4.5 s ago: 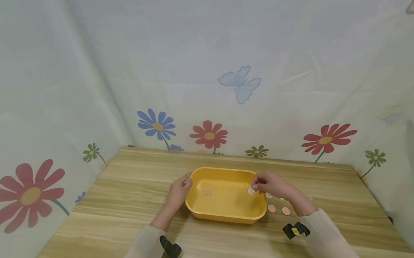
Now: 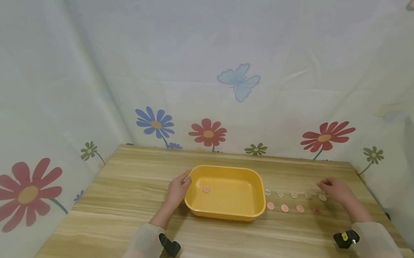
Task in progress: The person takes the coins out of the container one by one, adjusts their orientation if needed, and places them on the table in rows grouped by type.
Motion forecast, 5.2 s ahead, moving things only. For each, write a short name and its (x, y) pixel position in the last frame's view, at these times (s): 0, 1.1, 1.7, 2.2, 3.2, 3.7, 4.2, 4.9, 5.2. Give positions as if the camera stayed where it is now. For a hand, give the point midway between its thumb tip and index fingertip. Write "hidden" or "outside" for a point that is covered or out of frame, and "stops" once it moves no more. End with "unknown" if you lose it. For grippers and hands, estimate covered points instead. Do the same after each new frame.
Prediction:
copper coin: (206, 189) (206, 189) (206, 189) (206, 189) (207, 190) (207, 189) (210, 189) (216, 175) (220, 175)
right hand: (312, 181) (252, 176) (226, 173) (211, 178) (203, 187) (202, 188) (206, 185) (212, 172) (216, 171)

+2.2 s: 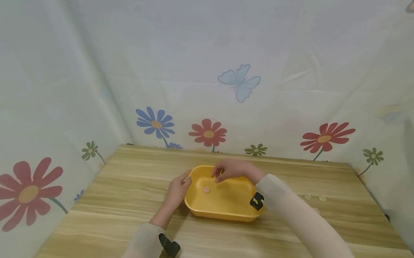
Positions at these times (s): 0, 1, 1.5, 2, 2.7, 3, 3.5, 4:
copper coin: (206, 189) (207, 190) (207, 190) (210, 189) (216, 176) (219, 175) (234, 179) (256, 185)
right hand: (211, 178) (203, 187) (202, 188) (206, 185) (212, 172) (216, 172) (230, 175) (251, 180)

